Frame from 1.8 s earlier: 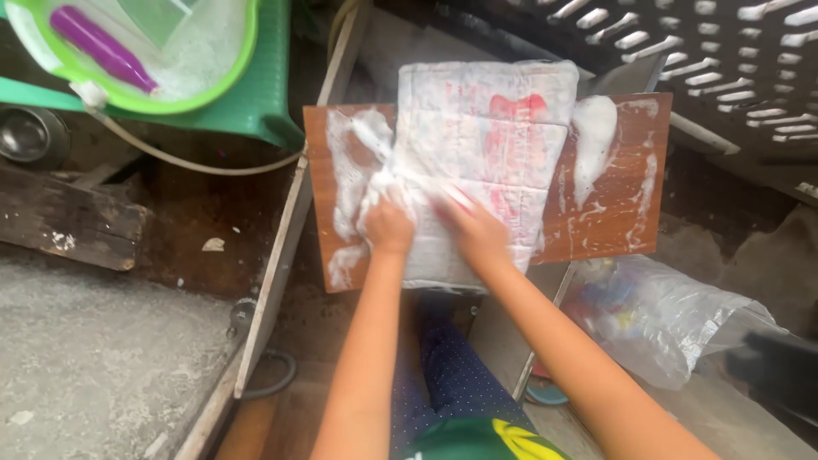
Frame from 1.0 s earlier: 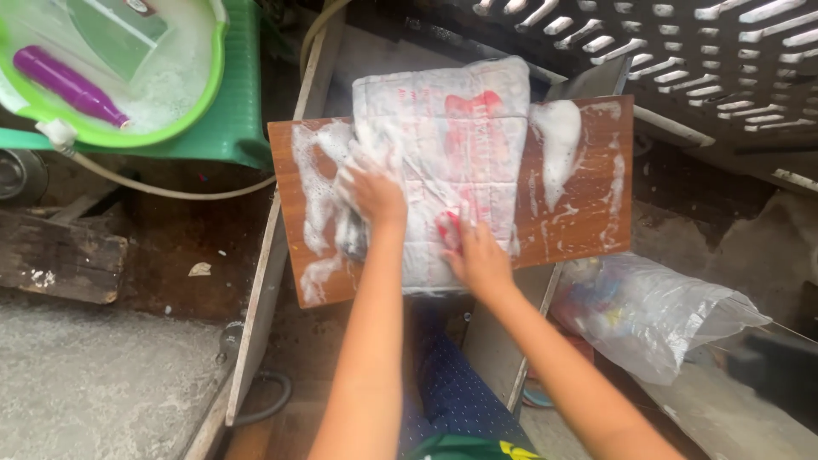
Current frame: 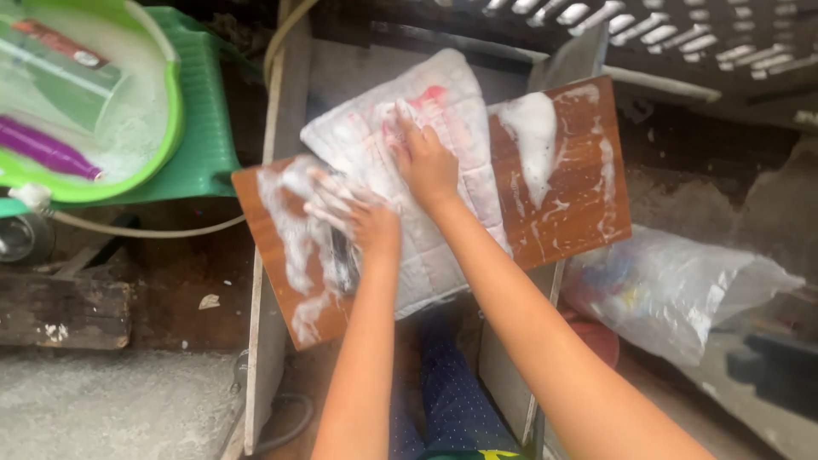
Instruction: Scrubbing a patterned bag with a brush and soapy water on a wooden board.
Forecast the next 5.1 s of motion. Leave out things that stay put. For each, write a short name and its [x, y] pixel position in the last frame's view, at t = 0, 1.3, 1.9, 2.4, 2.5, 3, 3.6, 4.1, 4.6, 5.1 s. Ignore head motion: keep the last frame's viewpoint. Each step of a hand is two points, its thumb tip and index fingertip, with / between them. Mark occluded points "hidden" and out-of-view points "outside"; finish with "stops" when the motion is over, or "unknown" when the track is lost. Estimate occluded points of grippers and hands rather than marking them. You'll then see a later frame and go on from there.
white patterned quilted bag: [412, 181] [414, 172] [424, 157] [427, 165] [428, 170] [420, 159] [427, 172] [445, 179] [562, 129] [422, 153]
red scrub brush: [401, 133] [508, 138] [515, 237] [471, 258] [491, 283] [490, 251] [517, 227] [568, 235] [726, 257] [447, 253]
left hand: [361, 187]/[331, 176] [425, 209]/[431, 180] [421, 230]/[416, 199] [416, 248]/[413, 210] [445, 280]/[412, 202] [421, 244]/[407, 198] [421, 220]/[371, 208] [420, 197]/[410, 197] [458, 146]/[472, 147] [348, 201]/[319, 188]
right hand: [392, 148]/[399, 105] [461, 135]/[472, 108] [469, 220]/[495, 186] [429, 231]/[441, 208] [460, 250]/[462, 233] [467, 213]/[480, 204] [502, 182]/[509, 178] [518, 179]/[527, 184] [582, 171]/[594, 168] [419, 214]/[431, 205]

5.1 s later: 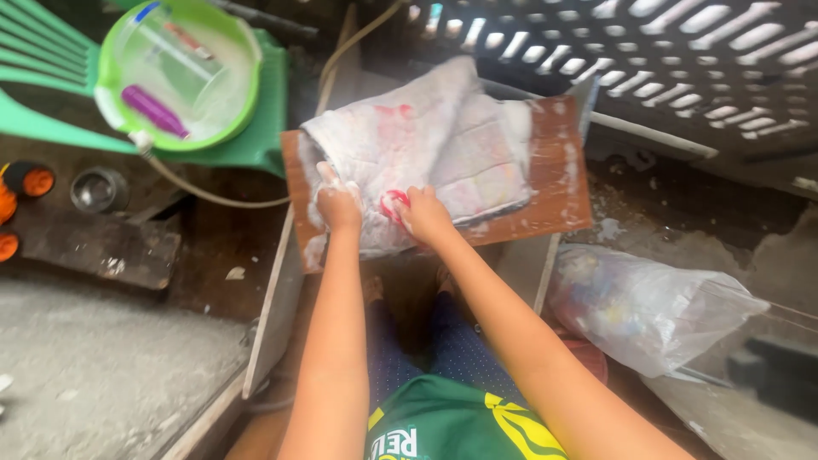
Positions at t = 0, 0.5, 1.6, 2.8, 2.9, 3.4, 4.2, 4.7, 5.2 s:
white patterned quilted bag: [409, 156] [410, 166] [375, 183] [378, 172] [379, 167] [404, 166] [434, 188] [421, 188] [424, 191]
red scrub brush: [396, 208] [380, 187] [380, 187] [380, 187] [380, 187] [357, 178] [304, 164] [310, 117] [352, 112]
left hand: [344, 183]/[325, 168] [373, 201]/[362, 196] [488, 187]/[485, 184] [503, 246]/[489, 206] [494, 234]/[479, 208] [357, 190]/[358, 185] [367, 233]/[343, 199] [387, 251]/[342, 192] [390, 252]/[379, 210]
right hand: [397, 203]/[410, 201] [409, 187]/[410, 179] [525, 154]/[494, 155] [500, 181]/[515, 154] [493, 189]/[508, 160] [371, 203]/[382, 195] [326, 175]/[340, 154] [336, 139]/[348, 120] [372, 140]/[384, 120]

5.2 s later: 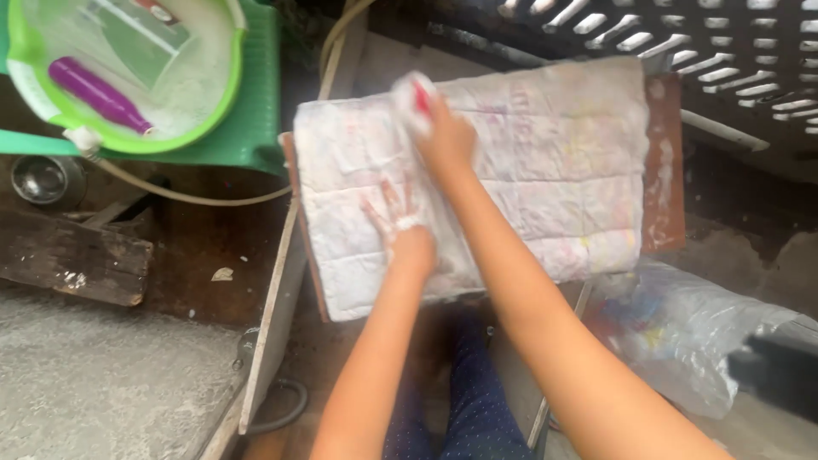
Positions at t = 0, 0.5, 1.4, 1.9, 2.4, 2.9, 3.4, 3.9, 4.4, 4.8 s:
white patterned quilted bag: [473, 185] [455, 189] [451, 203] [455, 199] [434, 194] [414, 204] [422, 201] [440, 191] [489, 179] [489, 188]
red scrub brush: [418, 105] [459, 124] [549, 237] [570, 225] [565, 107] [624, 75] [595, 67] [613, 205] [419, 259] [391, 239]
left hand: [437, 259]/[422, 208] [457, 262]/[433, 191] [511, 236]/[485, 174] [527, 246]/[517, 173] [545, 223]/[530, 173] [547, 223]/[542, 171] [567, 250]/[549, 158] [555, 234]/[546, 178] [384, 284]/[379, 270] [375, 286]/[380, 269]
right hand: [416, 125]/[431, 101] [450, 139]/[461, 108] [527, 246]/[545, 239] [548, 236]/[565, 217] [543, 146]/[564, 122] [577, 99]/[603, 65] [572, 75]/[581, 78] [587, 219]/[612, 213] [410, 259]/[434, 240] [385, 250]/[406, 226]

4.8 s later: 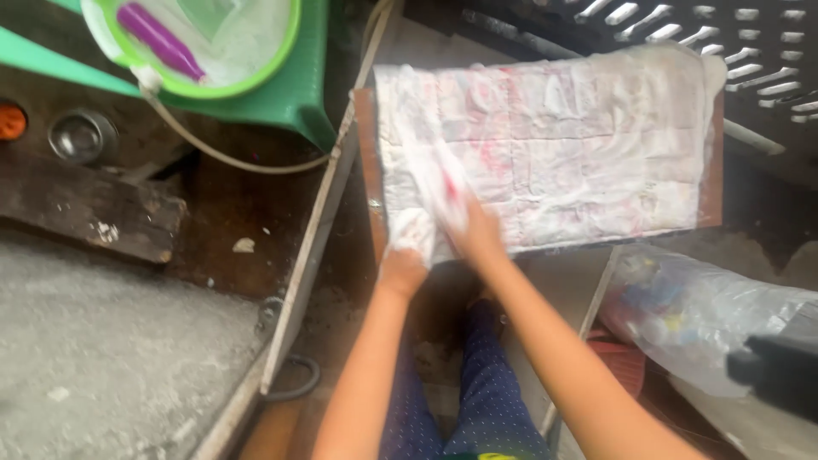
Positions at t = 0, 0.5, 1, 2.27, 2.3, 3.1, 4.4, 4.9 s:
white patterned quilted bag: [539, 153] [529, 160] [515, 162] [497, 168] [499, 165] [491, 149] [489, 163] [484, 163]
red scrub brush: [450, 194] [471, 201] [472, 206] [579, 188] [559, 187] [563, 101] [601, 109] [595, 106]
left hand: [426, 245]/[431, 230] [450, 240]/[429, 215] [456, 235]/[421, 194] [543, 226]/[538, 194] [540, 223]/[540, 192] [566, 217]/[543, 171] [605, 213]/[580, 141] [610, 220]/[579, 142]
right hand: [437, 210]/[456, 190] [458, 211]/[477, 196] [464, 208]/[478, 185] [588, 187]/[582, 178] [558, 192]/[560, 172] [558, 115]/[570, 106] [592, 126]/[614, 99] [591, 102]/[602, 102]

